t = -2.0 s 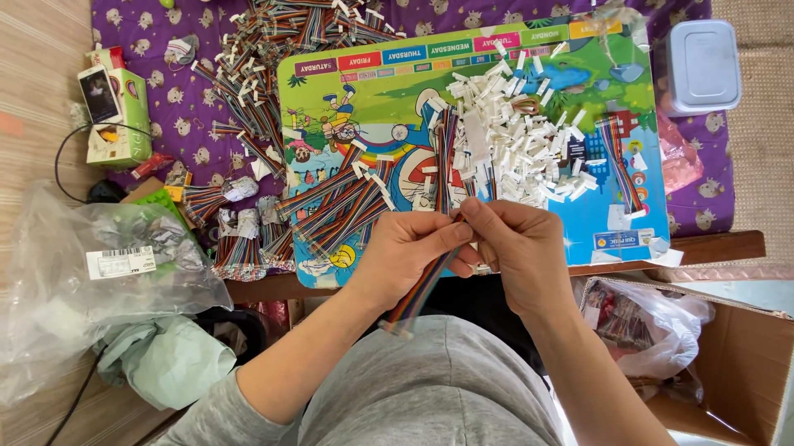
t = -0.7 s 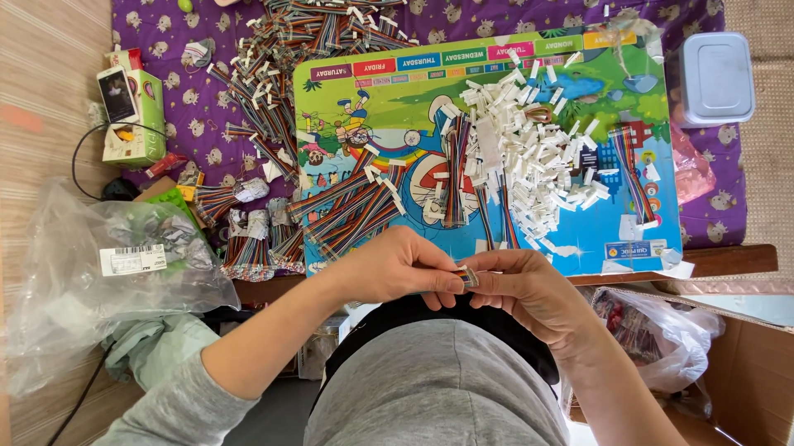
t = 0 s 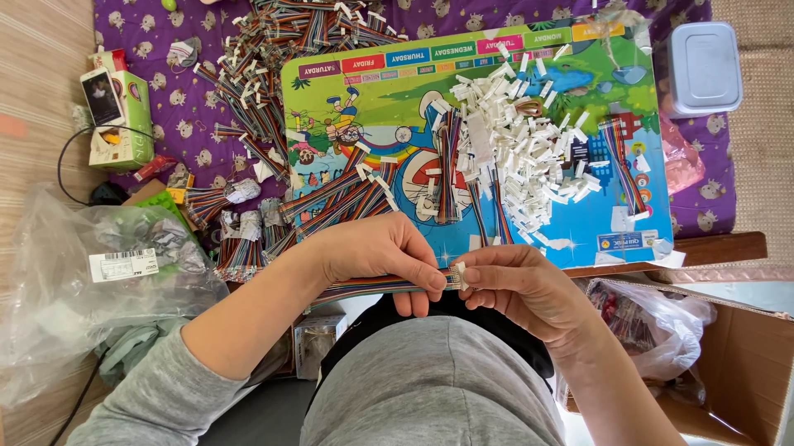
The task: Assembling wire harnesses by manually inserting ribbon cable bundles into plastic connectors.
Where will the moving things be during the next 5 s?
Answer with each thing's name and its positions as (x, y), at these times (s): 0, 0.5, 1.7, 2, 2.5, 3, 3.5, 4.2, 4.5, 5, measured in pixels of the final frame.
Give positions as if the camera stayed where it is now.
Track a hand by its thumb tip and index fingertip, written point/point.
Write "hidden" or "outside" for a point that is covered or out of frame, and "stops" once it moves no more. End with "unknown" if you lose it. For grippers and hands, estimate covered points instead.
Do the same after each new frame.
multicolored ribbon cable: (378, 286) (380, 289) (373, 288) (374, 290) (373, 290) (372, 294) (376, 303) (443, 285) (426, 270) (437, 269)
left hand: (441, 289)/(440, 296) (444, 292)/(442, 300) (436, 292)/(439, 301) (435, 298)/(432, 308) (434, 297)/(436, 303) (433, 298)/(436, 305) (436, 294)/(438, 305) (439, 287)/(434, 311) (442, 281)/(433, 297) (446, 268)/(442, 284)
right hand: (470, 276)/(457, 263) (473, 280)/(460, 267) (460, 288)/(450, 273) (455, 289)/(447, 275) (459, 293)/(452, 282) (453, 291)/(447, 278) (450, 285)/(449, 278) (449, 284)/(448, 278) (459, 272)/(458, 267) (461, 270)/(457, 264)

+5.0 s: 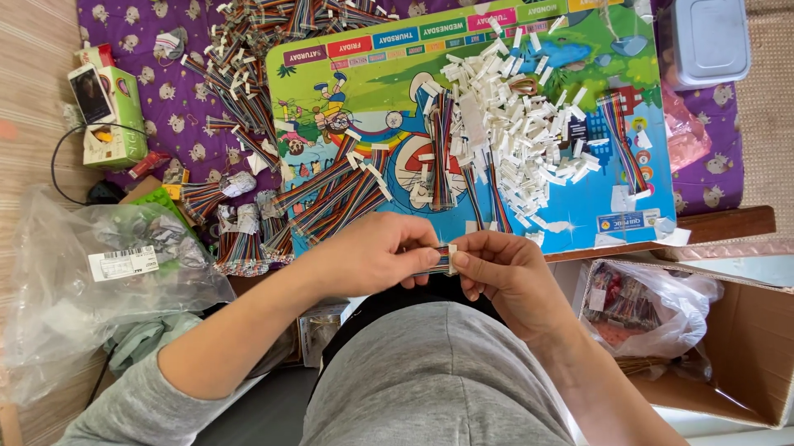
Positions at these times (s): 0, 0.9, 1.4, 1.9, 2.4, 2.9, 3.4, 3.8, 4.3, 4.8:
multicolored ribbon cable: (428, 258) (429, 268) (341, 161) hidden hidden hidden hidden hidden hidden hidden
white plastic connector: (452, 259) (450, 264) (352, 135) hidden hidden hidden hidden hidden hidden hidden
multicolored ribbon cable: (474, 201) (474, 201) (474, 201) (468, 209) (471, 215) stops
left hand: (435, 257)/(432, 274) (426, 257)/(414, 267) (358, 185)/(356, 182) (427, 232)/(429, 228) (468, 279)/(455, 256) (483, 270)/(465, 248) (482, 271)/(487, 242) stops
right hand: (454, 258)/(450, 252) (449, 264)/(444, 257) (491, 244)/(499, 244) (472, 244)/(495, 249) (472, 238)/(494, 244) (515, 241)/(518, 238) (515, 219)/(514, 214) (507, 241)/(544, 208) (499, 204)/(526, 170) (507, 194)/(520, 183)

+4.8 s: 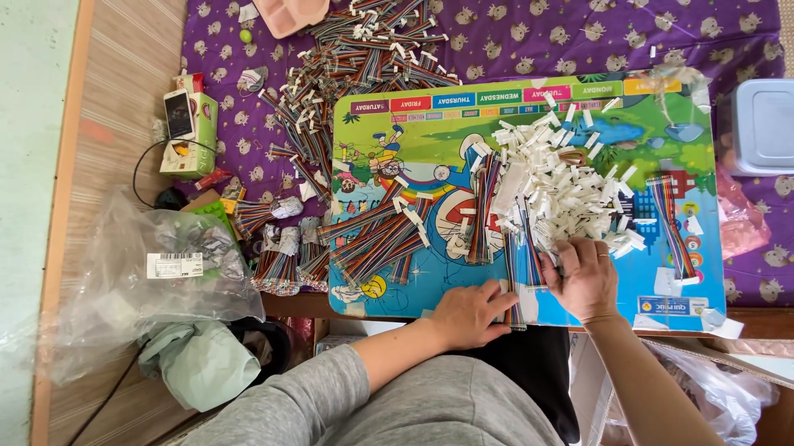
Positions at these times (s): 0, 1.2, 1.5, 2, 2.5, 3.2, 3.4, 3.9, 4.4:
multicolored ribbon cable: hidden (480, 210) (483, 211) (498, 223) (462, 230) (441, 273) (451, 322) (439, 326) (438, 314)
handful of white connectors: (578, 238) (580, 236) (588, 262) (519, 301) (503, 301) hidden hidden hidden (519, 307)
left hand: (509, 331)/(518, 297) (495, 260)/(464, 247) (473, 253)/(467, 254) (481, 264)/(478, 261) (479, 282)/(484, 274) (436, 223)/(451, 220) (489, 285)/(485, 298) (479, 301)/(479, 308) (476, 289)/(477, 298)
right hand: (545, 257)/(559, 248) (547, 239)/(559, 242) (595, 225)/(584, 234) (502, 266)/(492, 266) (463, 295)/(465, 300) (466, 330)/(458, 326) (488, 256)/(478, 265) (482, 261)/(474, 269) (490, 260)/(477, 272)

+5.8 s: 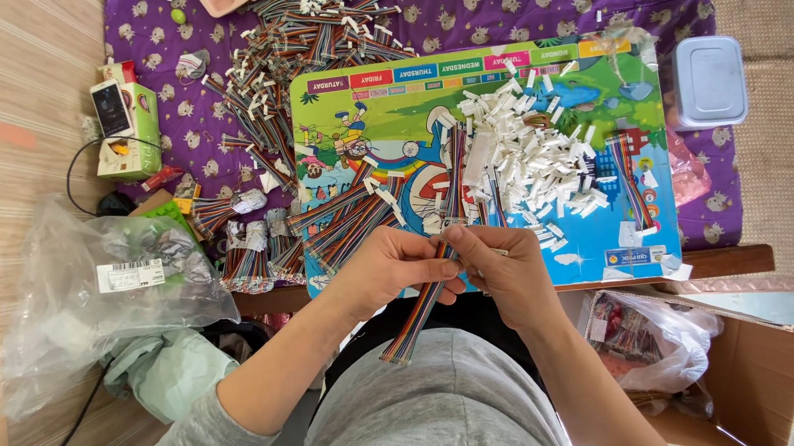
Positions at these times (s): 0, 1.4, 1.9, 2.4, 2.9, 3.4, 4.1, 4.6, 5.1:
multicolored ribbon cable: (422, 301) (396, 286) (401, 292) (416, 300) (409, 295) (456, 284) (392, 297) stops
handful of white connectors: hidden (476, 265) (476, 270) (475, 291) (488, 281) (489, 270) (513, 276) (515, 277) (510, 272)
white plastic connector: hidden hidden hidden hidden hidden (453, 271) (469, 281) stops
left hand: (460, 271)/(455, 275) (438, 258)/(442, 257) (445, 264)/(449, 263) (454, 274)/(459, 275) (453, 273)/(457, 272) (451, 293)/(454, 298) (450, 295)/(452, 298) (455, 293)/(457, 296) (449, 289)/(455, 291)
right hand: (453, 230)/(446, 252) (470, 246)/(455, 232) (469, 248)/(454, 228) (460, 269)/(447, 253) (474, 254)/(452, 250) (463, 282)/(452, 272) (479, 288)/(467, 269) (482, 291)/(470, 272) (473, 286)/(466, 276)

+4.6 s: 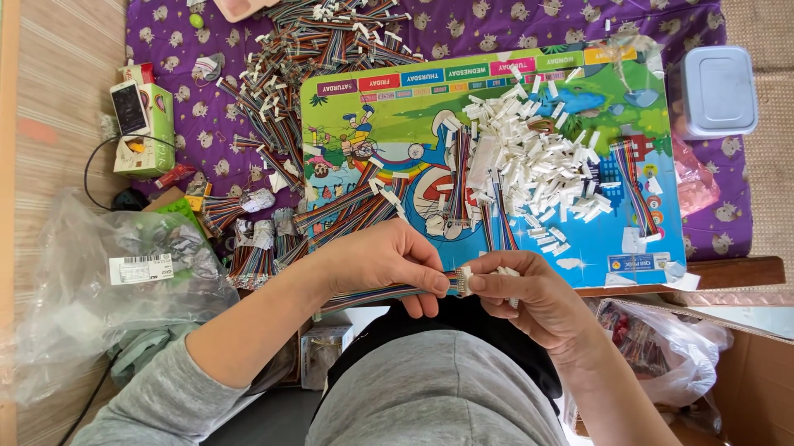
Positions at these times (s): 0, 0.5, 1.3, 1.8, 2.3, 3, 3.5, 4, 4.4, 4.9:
multicolored ribbon cable: (387, 292) (386, 292) (380, 301) (415, 296) (431, 272) (385, 261) (386, 264) (375, 259) (366, 251) hidden
handful of white connectors: (509, 276) (504, 271) (492, 273) (488, 281) (496, 278) (500, 279) (494, 279) (486, 277) (492, 265) hidden
white plastic connector: (465, 280) (463, 278) (453, 280) (450, 284) (458, 274) (462, 265) (458, 268) (451, 265) (441, 255) hidden
left hand: (448, 289)/(450, 293) (443, 286)/(449, 288) (442, 288)/(445, 296) (439, 285)/(436, 304) (444, 282)/(431, 301) (448, 271)/(444, 268) (445, 276)/(437, 272) (438, 270)/(431, 273) (429, 259)/(421, 263) (463, 270)/(459, 270)
right hand: (476, 289)/(465, 270) (467, 284)/(460, 274) (452, 288)/(450, 279) (447, 286)/(447, 281) (456, 278)/(457, 271) (462, 269)/(460, 269) (459, 274)/(455, 270) (452, 268)/(451, 263) (465, 257)/(461, 261) (483, 279)/(493, 280)

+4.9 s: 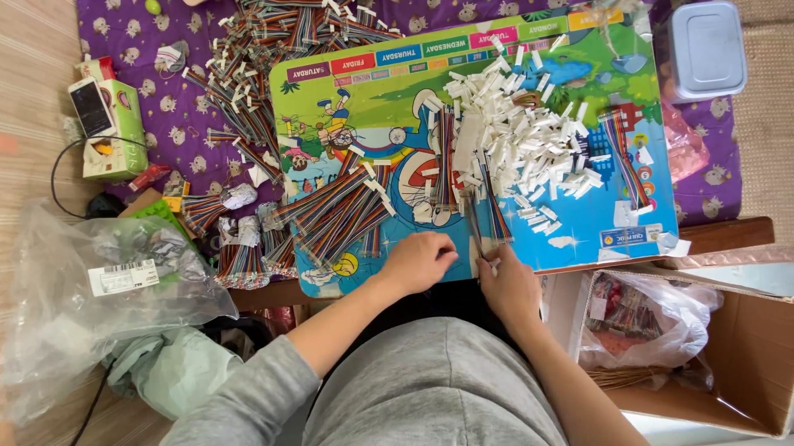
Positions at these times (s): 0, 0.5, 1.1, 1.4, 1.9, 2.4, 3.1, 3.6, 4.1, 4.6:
multicolored ribbon cable: (474, 225) (476, 211) (445, 227) (437, 232) (432, 302) (427, 305) (419, 303) (413, 301) (417, 301) (422, 313)
handful of white connectors: hidden hidden hidden hidden (515, 245) (512, 251) (511, 252) (512, 258) (513, 263) (495, 275)
left hand: (457, 256)/(453, 256) (482, 225)/(478, 227) (448, 195)/(461, 194) (423, 178)/(440, 182) (477, 262)/(475, 268) (468, 266)/(464, 268) (469, 264)/(467, 268) (463, 265)/(462, 266) (466, 270)/(464, 272) (466, 297)/(469, 295)
right hand: (478, 263)/(489, 263) (472, 266)/(467, 276) (460, 284)/(463, 302) (459, 293)/(440, 297) (471, 226)/(467, 237) (461, 234)/(455, 247) (474, 228)/(463, 252) (487, 234)/(460, 246) (472, 242)/(461, 247) (486, 262)/(465, 245)

